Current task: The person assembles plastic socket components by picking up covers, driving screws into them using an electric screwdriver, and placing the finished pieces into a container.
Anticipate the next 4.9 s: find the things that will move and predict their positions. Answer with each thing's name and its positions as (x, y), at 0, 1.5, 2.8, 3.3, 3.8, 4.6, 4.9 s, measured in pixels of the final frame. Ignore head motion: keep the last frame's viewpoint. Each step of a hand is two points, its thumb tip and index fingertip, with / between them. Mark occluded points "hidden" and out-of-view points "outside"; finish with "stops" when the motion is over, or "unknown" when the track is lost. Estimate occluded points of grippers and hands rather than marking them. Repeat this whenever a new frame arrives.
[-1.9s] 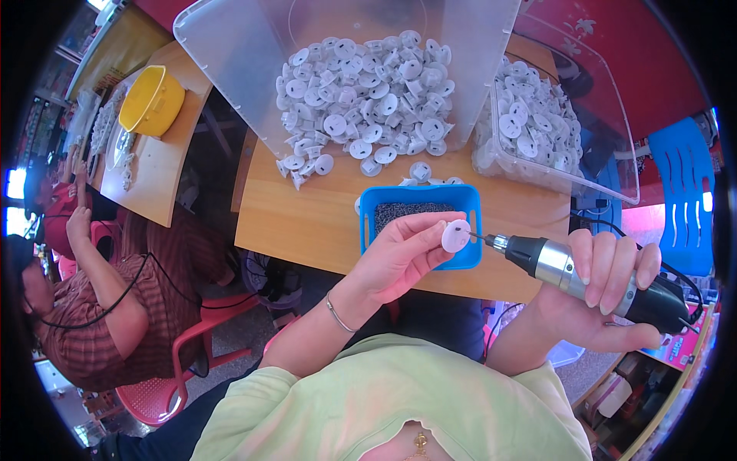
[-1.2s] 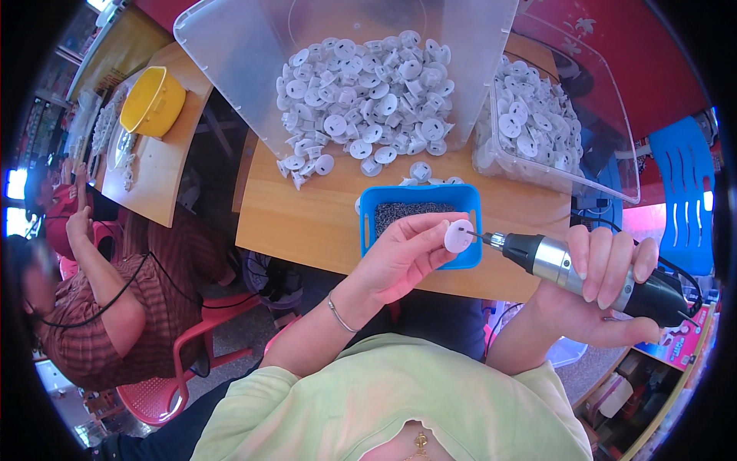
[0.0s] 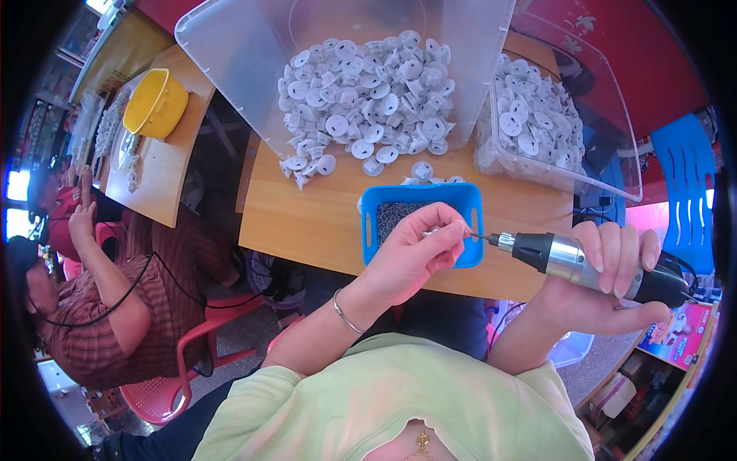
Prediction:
black and silver electric screwdriver: (584, 264) (590, 266) hidden (588, 261) (585, 259) (585, 267) (621, 273)
round white plastic socket cover: (435, 233) (443, 223) hidden (462, 229) (461, 231) (459, 234) (453, 205)
left hand: (459, 220)/(464, 227) (434, 199)/(459, 198) unknown

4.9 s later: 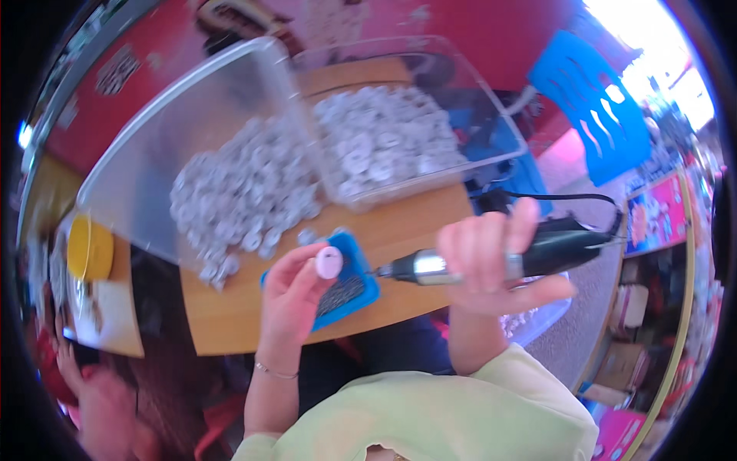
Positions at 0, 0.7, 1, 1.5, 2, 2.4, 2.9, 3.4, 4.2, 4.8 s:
black and silver electric screwdriver: (489, 260) (499, 259) (471, 264) (420, 268) (373, 249) (375, 243) (390, 235) (394, 249) (430, 263) (427, 299)
round white plastic socket cover: (251, 241) (251, 241) (251, 241) (251, 241) (259, 244) (222, 262) hidden hidden (285, 305) (316, 313)
left hand: (316, 260)/(324, 242) (412, 232)/(424, 185) outside/(462, 451) (261, 253)/(255, 235) (275, 244)/(268, 235) (227, 256)/(227, 245) (280, 288)/(280, 265) (344, 295)/(340, 286) (322, 287)/(321, 285) (322, 273)/(335, 279)
right hand: (575, 293)/(523, 246) (565, 286)/(512, 244) (558, 276)/(512, 234) (476, 270)/(435, 240) (366, 262)/(365, 231) (368, 246)/(366, 224) (415, 211)/(391, 210) (449, 217)/(407, 214) (525, 230)/(481, 212) (546, 346)/(496, 283)

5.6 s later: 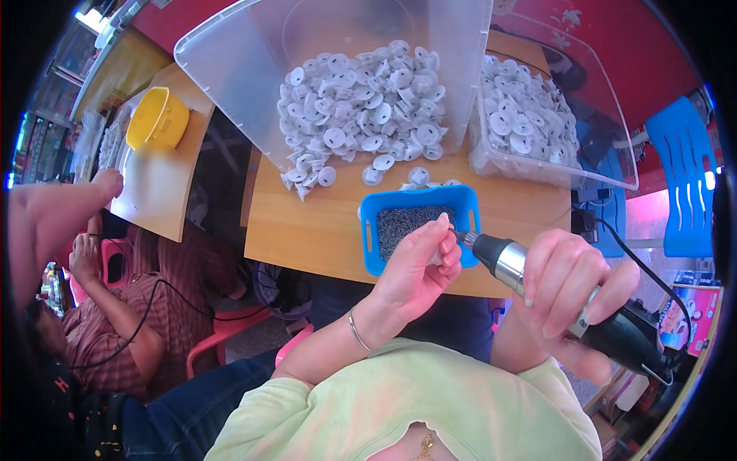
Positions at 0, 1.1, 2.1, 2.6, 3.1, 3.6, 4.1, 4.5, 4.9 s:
black and silver electric screwdriver: (558, 294) (585, 260) (581, 259) (581, 258) (580, 258) (579, 266) (574, 271) (569, 269) (569, 268)
round white plastic socket cover: (436, 256) (440, 237) (451, 247) stops
left hand: (442, 212)/(445, 238) (425, 226)/(445, 208) (437, 237)/(455, 227) (437, 238)/(455, 226) (439, 237)/(454, 227) (440, 238)/(455, 225) (439, 240)/(453, 231) stops
right hand: (591, 389)/(598, 309) (665, 294)/(646, 250) (666, 306)/(645, 249) (662, 302)/(639, 248) (664, 300)/(640, 248) (660, 325)/(637, 259) (639, 354)/(630, 262) (635, 353)/(622, 264) (631, 350)/(618, 269)

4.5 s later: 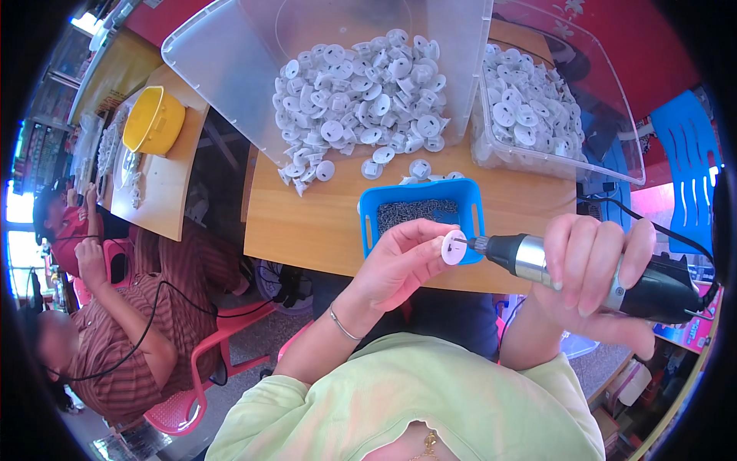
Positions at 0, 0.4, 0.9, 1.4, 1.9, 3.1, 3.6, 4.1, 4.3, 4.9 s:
black and silver electric screwdriver: (578, 272) (579, 271) (584, 269) (590, 264) (607, 268) (518, 203) (553, 212) (582, 239) (586, 254) (580, 260)
round white plastic socket cover: (372, 168) (372, 168) (372, 168) (372, 168) (372, 168) (368, 168) (376, 197) (416, 225) (418, 226) (422, 229)
left hand: (442, 239)/(456, 230) (443, 241)/(456, 231) (445, 242)/(459, 233) (450, 243)/(462, 235) (453, 227)/(463, 222) (377, 174)/(373, 158) (377, 180)/(395, 178) (449, 224)/(451, 227) (445, 213)/(454, 223) (453, 215)/(458, 222)
right hand: (642, 361)/(634, 270) (638, 359)/(629, 274) (641, 355)/(632, 277) (648, 341)/(640, 262) (669, 339)/(667, 271) (504, 228)/(498, 183) (613, 242)/(572, 189) (661, 277)/(633, 222) (660, 310)/(641, 245) (653, 323)/(636, 248)

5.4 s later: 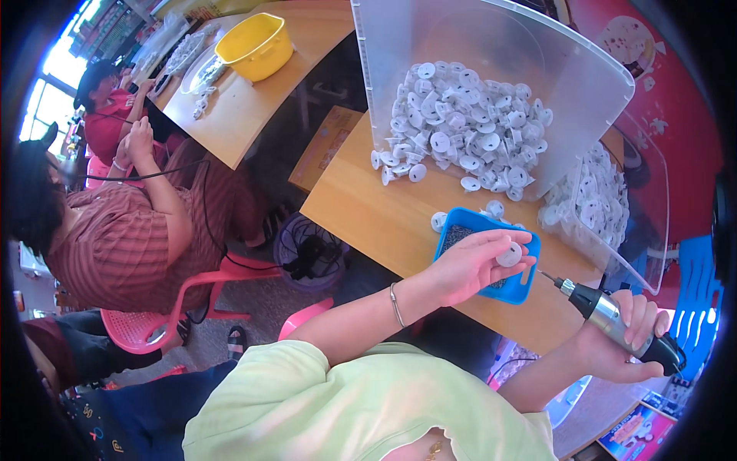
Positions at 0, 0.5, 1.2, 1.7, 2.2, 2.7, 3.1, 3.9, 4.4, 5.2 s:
black and silver electric screwdriver: (616, 324) (621, 324) (623, 324) (619, 319) (616, 316) (614, 319) (610, 319) (606, 323) (624, 330) (620, 346)
round white plastic socket cover: (508, 254) (518, 250) (519, 254) (520, 257) (522, 258) (523, 257) (523, 258) (523, 260) (523, 258) hidden
left hand: (511, 233)/(529, 232) (517, 234)/(534, 232) (512, 244)/(527, 238) (509, 241)/(525, 237) (510, 243)/(527, 240) (514, 245)/(530, 240) (515, 247)/(528, 241) (515, 247)/(527, 243) (514, 245)/(527, 245) (620, 216)/(625, 180)
right hand: (658, 372)/(660, 328) (663, 368)/(663, 326) (667, 373)/(666, 328) (663, 369)/(659, 322) (662, 363)/(656, 319) (654, 375)/(651, 318) (639, 389)/(645, 323) (618, 402)/(636, 328) (655, 388)/(659, 338) (653, 387)/(652, 350)

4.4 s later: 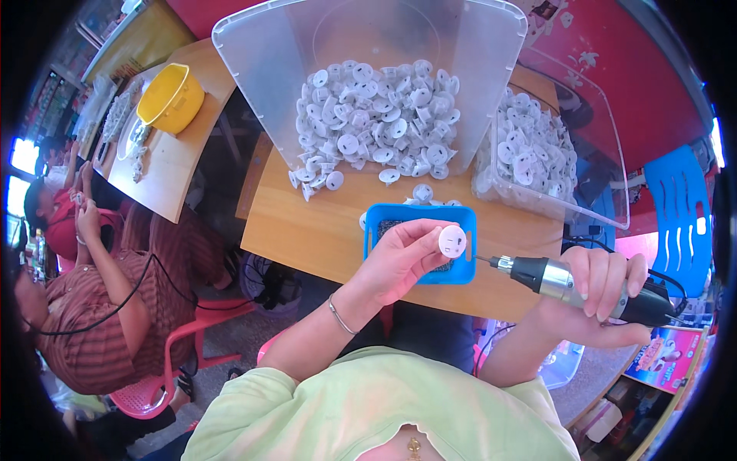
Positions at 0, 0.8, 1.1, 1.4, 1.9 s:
black and silver electric screwdriver: (587, 289) (594, 302) (590, 295) (595, 307) (594, 305)
left hand: (441, 229)/(457, 225) (545, 167)/(543, 126) outside unknown
right hand: (645, 344)/(634, 288) (647, 335)/(635, 296) (645, 332)/(636, 293) stops

